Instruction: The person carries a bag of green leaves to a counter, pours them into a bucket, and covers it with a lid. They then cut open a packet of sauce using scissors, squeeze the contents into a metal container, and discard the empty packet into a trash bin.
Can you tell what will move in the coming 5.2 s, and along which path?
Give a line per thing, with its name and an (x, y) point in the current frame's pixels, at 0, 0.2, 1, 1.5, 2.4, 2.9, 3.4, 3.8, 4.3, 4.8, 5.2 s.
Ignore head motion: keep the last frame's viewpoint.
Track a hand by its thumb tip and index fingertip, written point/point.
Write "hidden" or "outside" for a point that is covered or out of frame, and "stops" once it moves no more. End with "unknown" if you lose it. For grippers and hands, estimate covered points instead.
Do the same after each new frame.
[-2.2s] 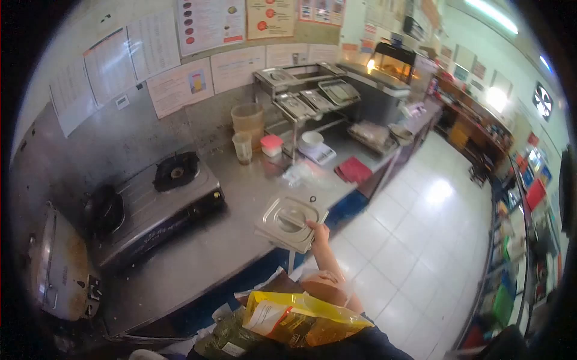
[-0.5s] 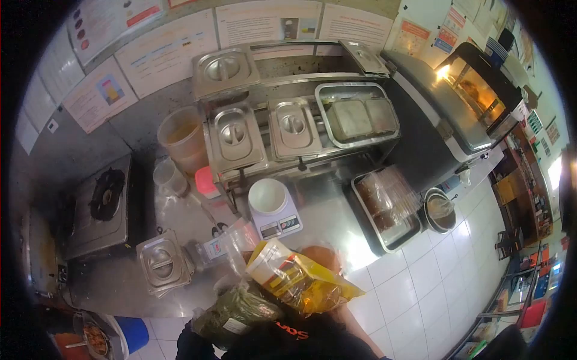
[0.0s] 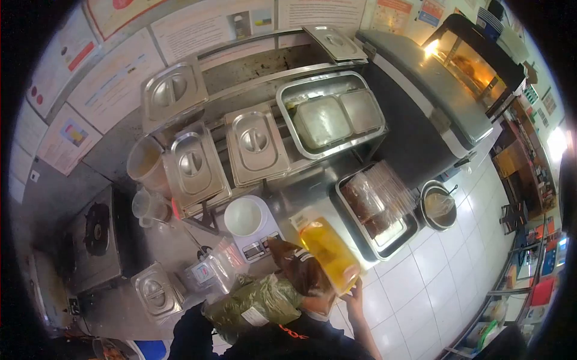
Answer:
yellow cooking oil pouch: (328, 252) (336, 225) (329, 210) (342, 222) (95, 184) (131, 190) (125, 173) (125, 173) hidden hidden hidden
bag of green leaves: hidden hidden (250, 288) (241, 290) (211, 307) (211, 307) (218, 292) (245, 286) (364, 289) (481, 261) (501, 265)
right hand: (341, 286)/(351, 270) (354, 279)/(356, 267) (360, 247)/(358, 243) (361, 208)/(360, 208) (76, 159)/(77, 159) (110, 156)/(111, 151) (170, 259)/(156, 243) (316, 286)/(324, 274) unknown

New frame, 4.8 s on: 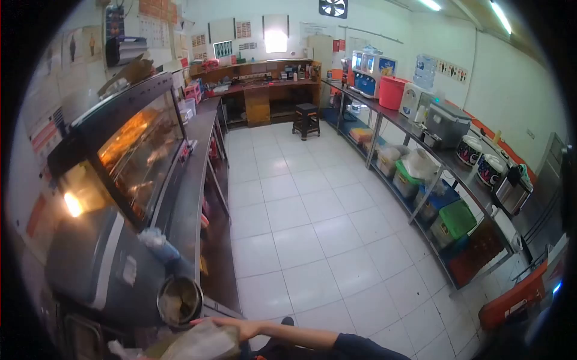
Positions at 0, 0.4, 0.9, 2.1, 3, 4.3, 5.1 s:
bag of green leaves: (198, 345) (280, 238) (326, 168) (346, 116) (315, 99) (242, 94) (233, 92)
bag of green leaves: hidden hidden (333, 133) hidden hidden (248, 81) (233, 81)
round green ribbed lid: hidden hidden hidden hidden hidden (237, 52) (225, 55)
left hand: outside (257, 201)/(269, 197) (319, 132)/(322, 128) (339, 104)/(338, 107) (312, 88)/(307, 92) (246, 84)/(245, 87) (233, 83)/(231, 85)
right hand: (234, 350)/(197, 315) (302, 240)/(296, 219) (334, 167)/(328, 168) (357, 110)/(351, 111) (318, 94)/(315, 97) (243, 60)/(241, 60) (225, 57)/(225, 57)

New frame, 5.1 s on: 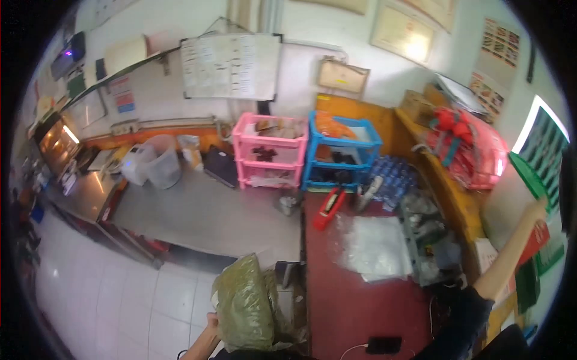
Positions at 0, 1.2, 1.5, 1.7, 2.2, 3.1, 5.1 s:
bag of green leaves: (243, 304) (194, 210) stops
bag of green leaves: (275, 310) (182, 205) (173, 197) (173, 197) (188, 209) (181, 212) (157, 208)
translucent plastic bucket: (509, 205) (233, 200) (229, 192) (228, 185) (228, 185) (211, 175) (202, 175)
round green ribbed lid: (529, 180) (221, 182) (216, 176) (212, 163) (272, 169) (226, 157) (226, 157)
left hand: (228, 306)/(239, 298) (186, 195)/(178, 187) (205, 185)/(200, 177) (204, 178)/(197, 172) (186, 203)/(185, 196) (198, 194)/(200, 193) (160, 213)/(159, 211)
right hand: (524, 190)/(524, 189) (260, 201)/(263, 192) (260, 187)/(268, 177) (256, 172)/(262, 164) (302, 162)/(304, 155) (210, 170)/(206, 156) (215, 167)/(217, 165)

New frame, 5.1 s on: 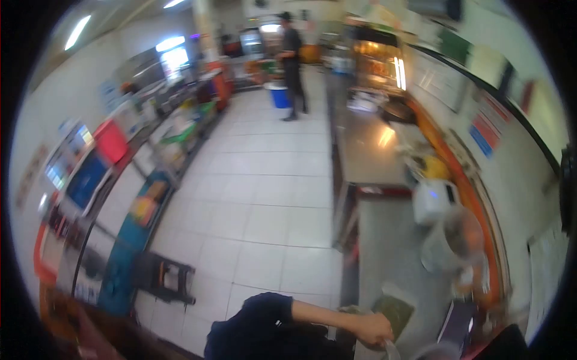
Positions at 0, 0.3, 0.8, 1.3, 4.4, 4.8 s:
bag of green leaves: (383, 351) outside outside outside hidden outside
left hand: (381, 344)/(384, 338) outside outside outside unknown

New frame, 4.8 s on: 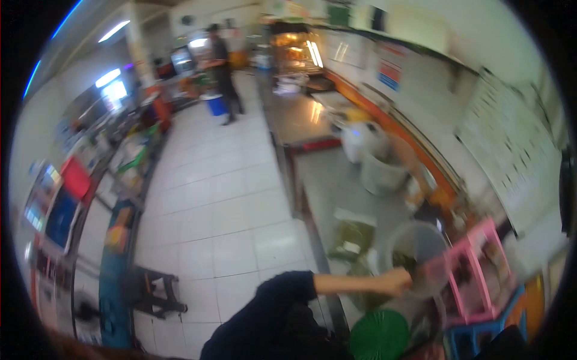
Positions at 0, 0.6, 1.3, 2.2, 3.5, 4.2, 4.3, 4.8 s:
bag of green leaves: (368, 290) (382, 290) (383, 292) (389, 289) (390, 266) (388, 255) (389, 255) (382, 266)
black-handled scissors: hidden (411, 316) (406, 308) (392, 295) hidden hidden hidden hidden
dark measuring scoop: (414, 267) (414, 267) (414, 267) (414, 267) hidden (421, 256) (425, 252) (447, 299)
left hand: (403, 290)/(406, 284) (404, 293)/(408, 293) (404, 293)/(407, 293) (402, 282)/(405, 284) (364, 268)/(367, 264) (366, 259)/(368, 258) (367, 260)/(369, 258) (363, 248)/(368, 247)
right hand: (422, 357)/(426, 349) (406, 327)/(417, 315) (402, 313)/(409, 306) (388, 304)/(397, 297) (411, 257)/(411, 257) (405, 261)/(406, 258) (410, 257)/(411, 254) (452, 300)/(456, 299)

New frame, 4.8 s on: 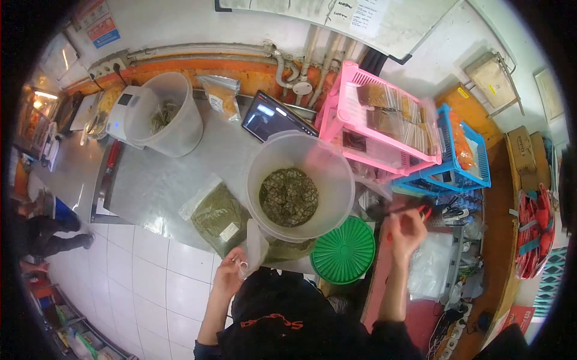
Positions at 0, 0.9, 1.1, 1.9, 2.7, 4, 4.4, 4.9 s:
bag of green leaves: (275, 249) (281, 254) (284, 265) (298, 221) (305, 192) (320, 186) (319, 184) (311, 178)
dark measuring scoop: (379, 212) (356, 246) (356, 246) (356, 246) (356, 246) hidden hidden hidden
left hand: (237, 263)/(239, 250) (260, 263)/(260, 252) (257, 275)/(257, 266) (274, 189)/(268, 182) (276, 185)/(270, 188) (319, 165)/(324, 164) (309, 176)/(311, 167) (302, 167)/(300, 168)
right hand: (387, 214)/(392, 211) (301, 260)/(300, 246) (298, 271)/(298, 255) (348, 232)/(332, 219) (341, 186)/(338, 179) (329, 170)/(334, 161) (339, 164)/(340, 153) (335, 153)/(328, 152)

